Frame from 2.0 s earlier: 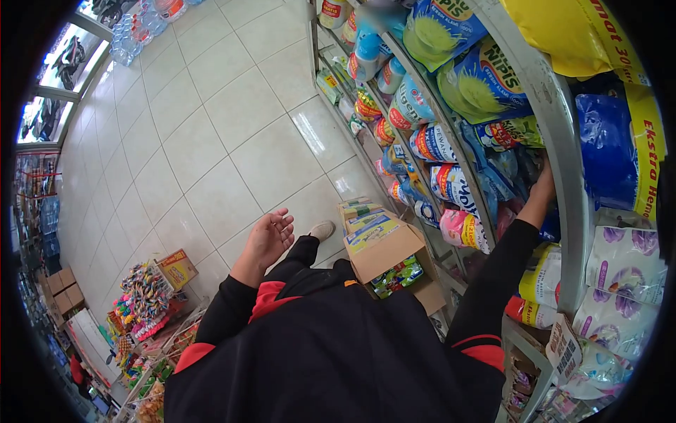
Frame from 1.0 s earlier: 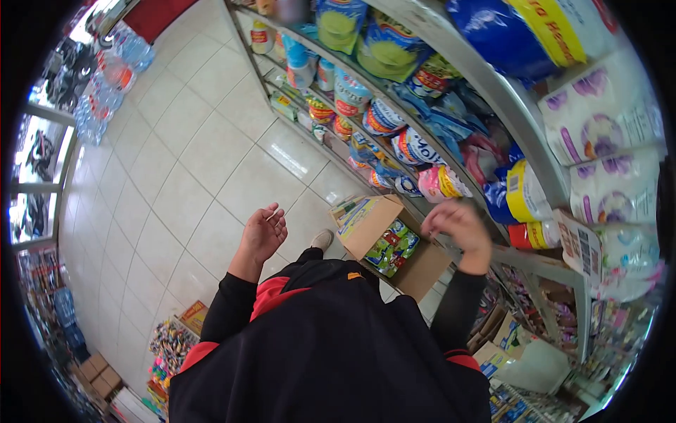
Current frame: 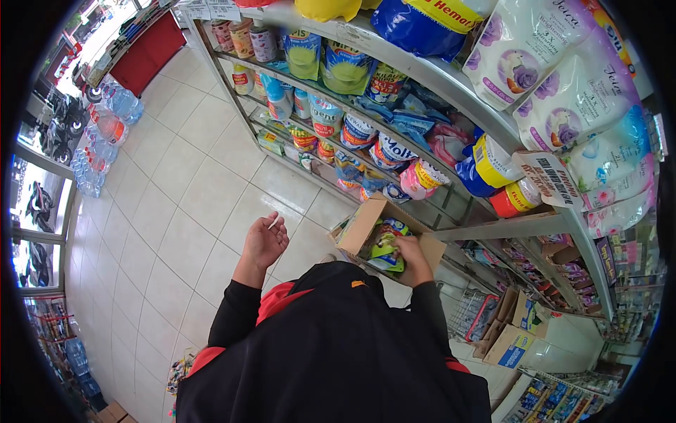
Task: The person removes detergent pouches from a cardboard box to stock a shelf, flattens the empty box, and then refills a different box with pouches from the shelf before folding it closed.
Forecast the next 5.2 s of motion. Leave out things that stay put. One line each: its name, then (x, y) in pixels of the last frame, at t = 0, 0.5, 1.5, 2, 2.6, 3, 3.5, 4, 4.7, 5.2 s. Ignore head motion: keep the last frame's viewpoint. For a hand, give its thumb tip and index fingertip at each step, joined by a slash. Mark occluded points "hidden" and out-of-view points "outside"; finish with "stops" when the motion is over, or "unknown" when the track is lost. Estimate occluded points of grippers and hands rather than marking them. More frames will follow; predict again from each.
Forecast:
green Kilau Nipis pouch bundle: (388, 247) (387, 260) (372, 253) (380, 245) (382, 248) (384, 254) (365, 241) (363, 271) (373, 248) (431, 119)
left hand: (271, 219)/(276, 213) (377, 232)/(392, 225) (358, 218)/(365, 212) (339, 203)/(346, 208) (327, 195)/(341, 199) (348, 216)/(344, 197) (356, 259)/(380, 231) (339, 302)/(378, 271) (355, 249)/(375, 256) (301, 238)/(335, 236)
right hand: (392, 244)/(391, 248) (404, 285)/(402, 279) (403, 241)/(410, 234) (422, 245)/(433, 240) (417, 316)/(450, 217) (405, 261)/(435, 224) (435, 245)/(439, 218) (391, 225)/(396, 220) (392, 230)/(382, 219) (455, 107)/(466, 102)

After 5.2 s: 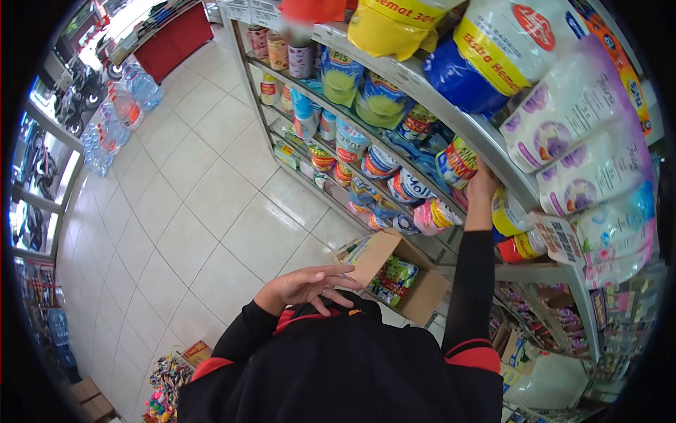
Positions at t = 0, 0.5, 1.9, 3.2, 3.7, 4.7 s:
green Kilau Nipis pouch bundle: (456, 164) (447, 140) (455, 142) stops
left hand: (325, 273)/(355, 271) (311, 255)/(333, 253) (335, 260)/(348, 259) (371, 281)/(376, 263) (360, 302)/(381, 273) (382, 290)/(381, 267)
right hand: (480, 155)/(491, 151) (444, 145)/(458, 137) (423, 267)/(419, 266) (417, 283)/(418, 278) (427, 286)/(434, 274) (433, 283)/(436, 290)

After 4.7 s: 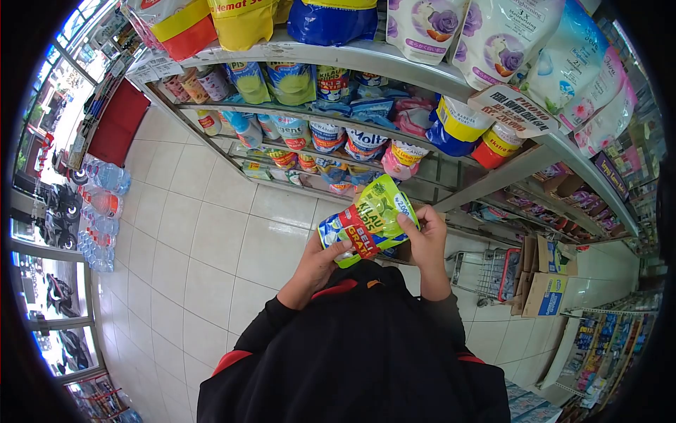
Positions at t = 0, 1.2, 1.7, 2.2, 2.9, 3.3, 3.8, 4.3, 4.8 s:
green Kilau Nipis pouch bundle: (367, 222) (372, 214) (362, 213) (388, 166) (357, 85) (363, 83) stops
left hand: (350, 242)/(345, 223) (336, 240)/(339, 217) (339, 238)/(336, 218) (328, 238)/(328, 212) (288, 235)/(292, 217) (287, 236)/(291, 221) (288, 243)/(291, 227) (306, 194)/(307, 173) (354, 113)/(345, 86)
right hand: (401, 215)/(408, 221) (411, 205)/(418, 206) (394, 213)/(389, 198) (405, 170)/(406, 158) (359, 97)/(374, 79) (363, 94)/(383, 75) (363, 104)/(387, 86) (406, 191)/(407, 179) (460, 240)/(464, 232)

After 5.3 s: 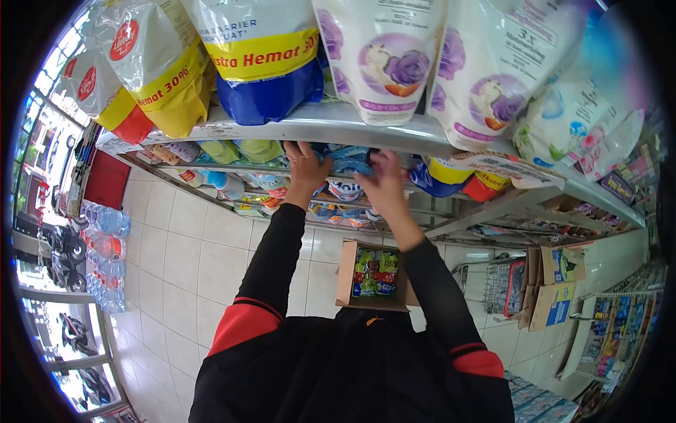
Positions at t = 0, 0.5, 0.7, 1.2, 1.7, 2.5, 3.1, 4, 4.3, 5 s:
green Kilau Nipis pouch bundle: hidden hidden hidden hidden (377, 264) (378, 284) (306, 375) (280, 341) (283, 328) (306, 306)
left hand: (327, 156)/(297, 131) (328, 163)/(303, 131) (327, 160)/(301, 128) (319, 175)/(292, 134) (278, 333)/(253, 320) (277, 378)/(261, 370) (299, 388)/(322, 363) (245, 316)/(296, 335) (247, 338)/(260, 303) (286, 323)/(281, 295)
right hand: (359, 171)/(375, 151) (326, 136)/(332, 123) (330, 134)/(338, 122) (382, 254)/(380, 257) (354, 284)/(358, 280) (382, 287)/(390, 288) (304, 381)/(311, 384) (304, 326)/(309, 316) (313, 301)/(318, 292) (324, 293)/(319, 278)

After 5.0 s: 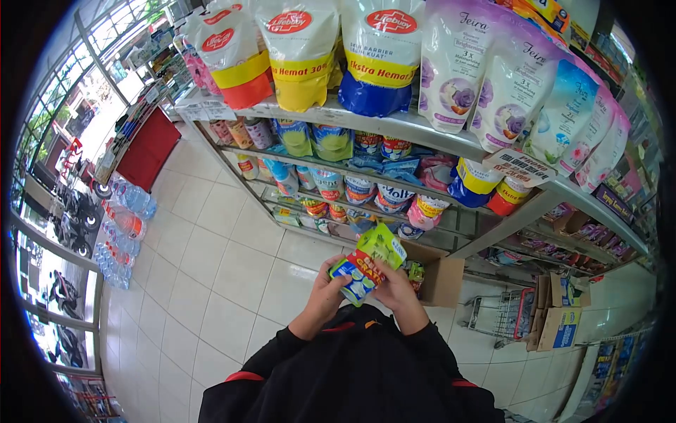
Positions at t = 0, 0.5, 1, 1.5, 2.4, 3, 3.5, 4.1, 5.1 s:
green Kilau Nipis pouch bundle: (367, 265) (371, 151) (365, 149) stops
green Kilau Nipis pouch bundle: hidden hidden hidden hidden hidden hidden (414, 267) (398, 273) (379, 280)
left hand: (349, 277)/(344, 256) (290, 275)/(287, 261) (266, 273)/(266, 265) (263, 274)/(263, 266) (292, 284)/(292, 274) (282, 306)/(281, 297) (288, 301)/(290, 292) (378, 274)/(383, 261) (346, 260)/(360, 262)
right hand: (382, 258)/(376, 250) (369, 148)/(381, 134) (360, 154)/(375, 141) (372, 156)/(381, 152) (411, 276)/(413, 275) (415, 270)/(414, 267) (421, 266)/(422, 265) (426, 262)/(432, 259) (410, 265)/(404, 253)

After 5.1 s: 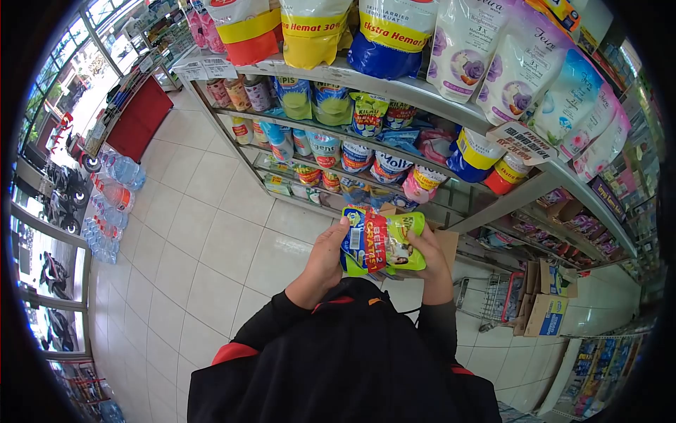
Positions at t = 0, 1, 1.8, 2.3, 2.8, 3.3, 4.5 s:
green Kilau Nipis pouch bundle: (380, 242) (368, 240) (362, 237) (369, 227) (366, 240) (365, 239) (401, 126)
left hand: (347, 220)/(361, 223) (328, 210)/(338, 225) (363, 244)/(381, 253) (366, 252)/(366, 229) (364, 262)/(365, 243) (361, 257)/(364, 241) (298, 241)/(309, 235)
right hand: (413, 229)/(406, 216) (397, 225)/(394, 223) (371, 223)/(369, 190) (386, 197)/(386, 192) (379, 218)/(374, 211) (383, 210)/(391, 208) (399, 125)/(409, 115)

